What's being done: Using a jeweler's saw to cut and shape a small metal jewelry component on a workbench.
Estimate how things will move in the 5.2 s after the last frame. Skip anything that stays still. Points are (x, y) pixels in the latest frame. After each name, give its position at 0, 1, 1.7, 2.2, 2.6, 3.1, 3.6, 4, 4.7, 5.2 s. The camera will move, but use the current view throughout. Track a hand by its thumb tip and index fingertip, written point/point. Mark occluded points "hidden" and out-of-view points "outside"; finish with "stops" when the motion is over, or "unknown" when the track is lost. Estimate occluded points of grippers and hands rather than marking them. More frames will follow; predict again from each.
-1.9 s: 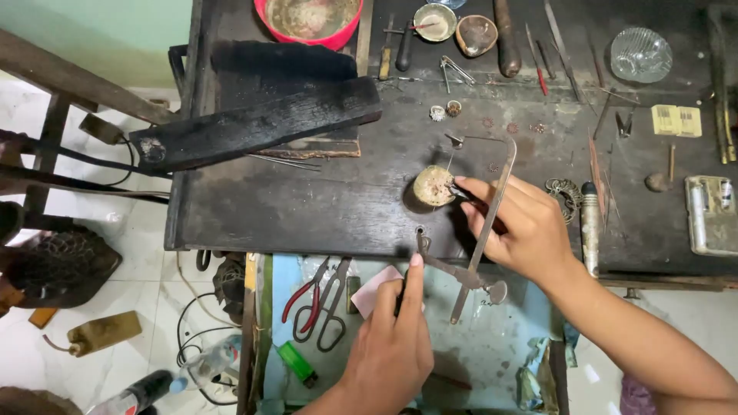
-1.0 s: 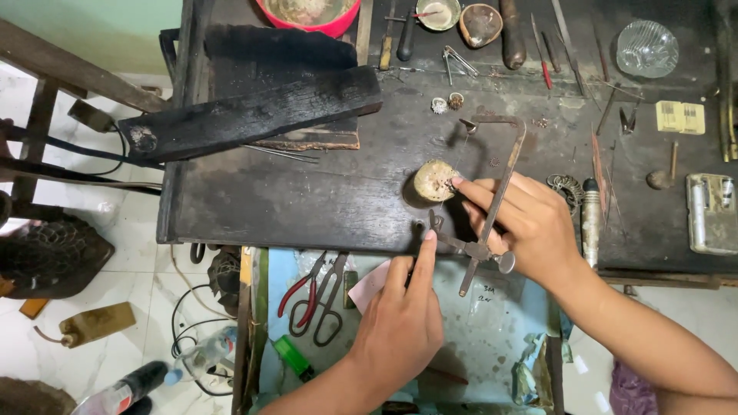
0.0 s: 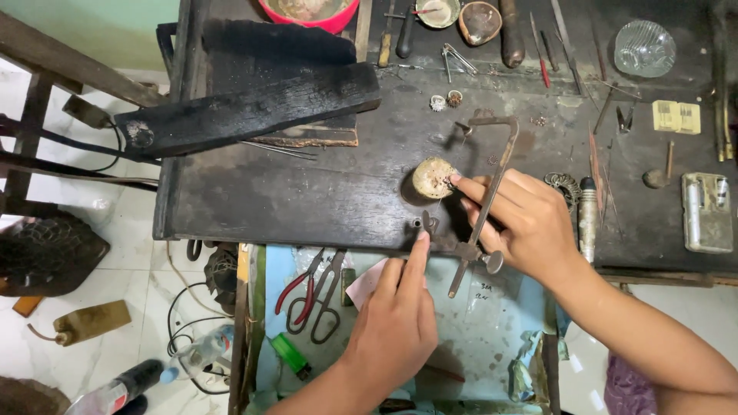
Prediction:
jeweler's saw: (481, 221) (478, 241) (468, 254) (479, 230) (479, 229) (454, 253) (432, 222) (387, 223) (378, 212) (378, 210)
left hand: (420, 287)/(424, 236) (415, 305)/(418, 252) (412, 316)/(412, 266) (417, 290)/(420, 242) (419, 287)/(420, 240) (408, 310)/(408, 261) (417, 280)/(414, 240) (408, 285)/(410, 253) (407, 282)/(411, 246) (403, 281)/(406, 246)

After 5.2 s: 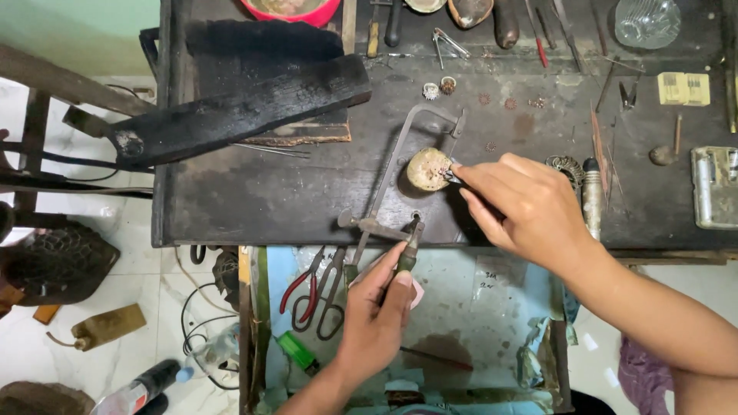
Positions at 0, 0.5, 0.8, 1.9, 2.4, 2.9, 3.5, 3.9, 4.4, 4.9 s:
jeweler's saw: (376, 205) (369, 223) (323, 202) (303, 160) (306, 159) (323, 167) (348, 165) (353, 165) (363, 172) (369, 167)
dark red-handled gripping pliers: (476, 195) (476, 194) (490, 187) (476, 259) (481, 265) (489, 283) (488, 274) (484, 270) (488, 272) (483, 267)
small metal jewelry component: (443, 172) (443, 172) (452, 162) (428, 244) (435, 245) (451, 264) (441, 253) (440, 250) (442, 253) (438, 248)
left hand: (404, 276)/(406, 240) (397, 288)/(398, 256) (391, 289)/(385, 255) (427, 250)/(402, 214) (430, 251)/(406, 215) (441, 267)/(420, 237) (439, 256)/(423, 234) (436, 250)/(424, 232) (434, 252)/(428, 237) (438, 253)/(430, 234)
right hand: (464, 189)/(459, 172) (464, 188)/(458, 171) (479, 182)/(474, 161) (465, 265)/(447, 237) (465, 267)/(450, 240) (468, 277)/(466, 256) (472, 276)/(456, 246) (469, 274)/(454, 245) stops

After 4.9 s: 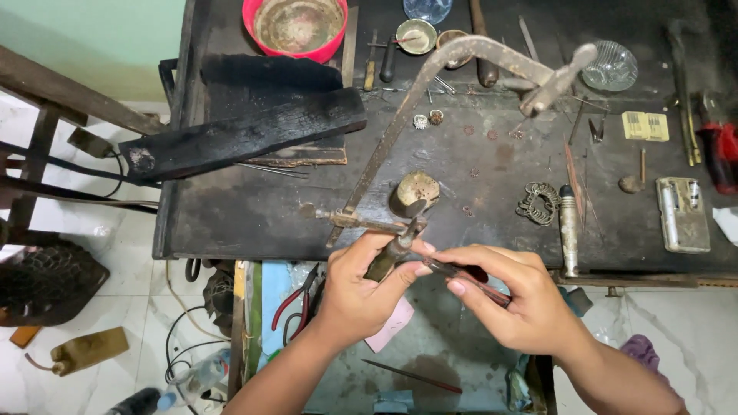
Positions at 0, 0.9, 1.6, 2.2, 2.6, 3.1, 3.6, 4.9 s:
jeweler's saw: (363, 184) (475, 238) (473, 222) (474, 221) (470, 231) (467, 227) (466, 223) (462, 258)
dark red-handled gripping pliers: (467, 279) (455, 212) stops
small metal jewelry component: (426, 261) (433, 193) stops
left hand: (425, 265)/(418, 247) (408, 303)/(416, 258) (416, 294)/(420, 246) (414, 294)/(419, 244) (413, 305)/(414, 253) (416, 301)/(415, 250) (415, 293)/(415, 247) (408, 327)/(408, 280)
right hand: (452, 283)/(438, 258) (450, 210)/(442, 193) (453, 210)/(438, 192) (453, 210)/(441, 195) (449, 211)/(440, 195) (450, 209)/(439, 195) (451, 211)/(437, 195) (447, 213)/(443, 189)

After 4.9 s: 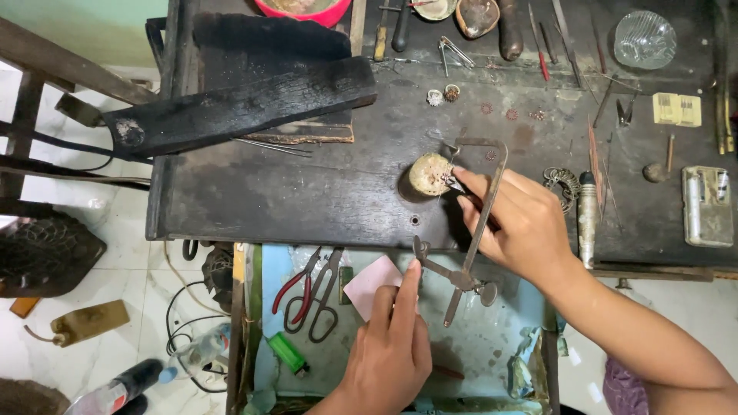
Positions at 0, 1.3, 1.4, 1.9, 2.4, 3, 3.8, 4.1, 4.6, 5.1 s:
jeweler's saw: (474, 247) (482, 227) (474, 219) (488, 218) (485, 217) (470, 236) (418, 227) (403, 229) (387, 213) (383, 220)
left hand: (414, 316)/(415, 268) (422, 293)/(421, 241) (420, 287)/(415, 238) (427, 283)/(425, 238) (428, 285)/(424, 234) (422, 297)/(417, 249) (414, 304)/(419, 278) (411, 305)/(405, 265) (414, 284)/(411, 242) (412, 286)/(413, 248)

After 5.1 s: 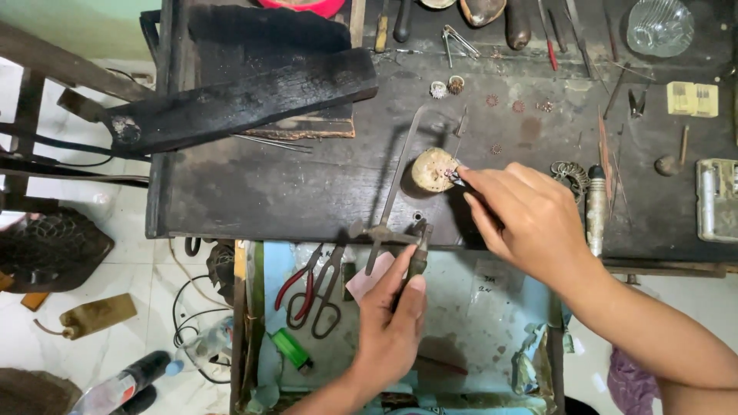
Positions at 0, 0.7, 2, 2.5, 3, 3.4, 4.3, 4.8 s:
jeweler's saw: (385, 217) (382, 208) (365, 230) (283, 179) (339, 190) (318, 180) (320, 180) (483, 239)
dark red-handled gripping pliers: (477, 197) (478, 197) (476, 197) (502, 283) (498, 310) (482, 303) (485, 279) (480, 196)
small metal jewelry component: (450, 173) (449, 174) (449, 173) (453, 251) (439, 284) (431, 274) (442, 250) (452, 174)
left hand: (415, 284)/(416, 245) (416, 278)/(413, 234) (402, 301)/(401, 263) (415, 271)/(400, 236) (429, 285)/(436, 277) (426, 280)/(427, 271) (422, 278)/(416, 237) (409, 286)/(415, 241)
right hand: (468, 193)/(464, 172) (468, 193)/(464, 171) (469, 191)/(465, 169) (478, 274)/(469, 243) (475, 315)/(455, 275) (462, 307)/(448, 275) (465, 277)/(462, 252) (468, 195)/(466, 176)

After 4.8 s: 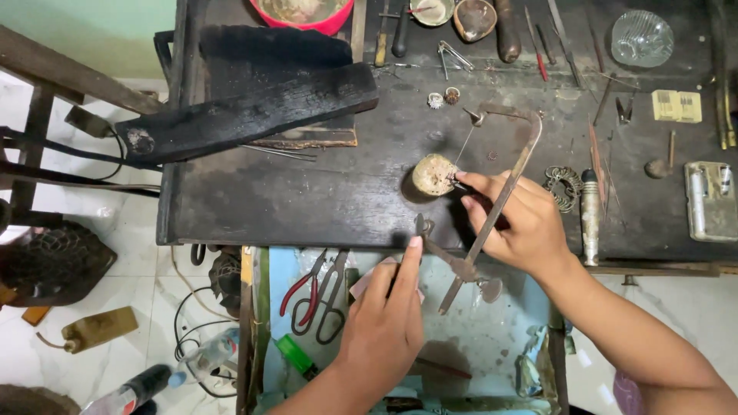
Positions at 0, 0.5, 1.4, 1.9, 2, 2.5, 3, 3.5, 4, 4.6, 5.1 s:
jeweler's saw: (481, 241) (494, 213) (492, 212) (487, 231) (484, 239) (481, 244) (488, 233) (479, 256) (486, 243) (483, 240) (468, 257)
left hand: (412, 288)/(416, 244) (425, 282)/(434, 230) (427, 277)/(434, 229) (427, 300)/(425, 246) (424, 305)/(423, 253) (421, 310)/(421, 259) (421, 302)/(426, 245) (419, 322)/(418, 270) (428, 309)/(423, 250) (423, 303)/(423, 248) (412, 322)/(409, 268)

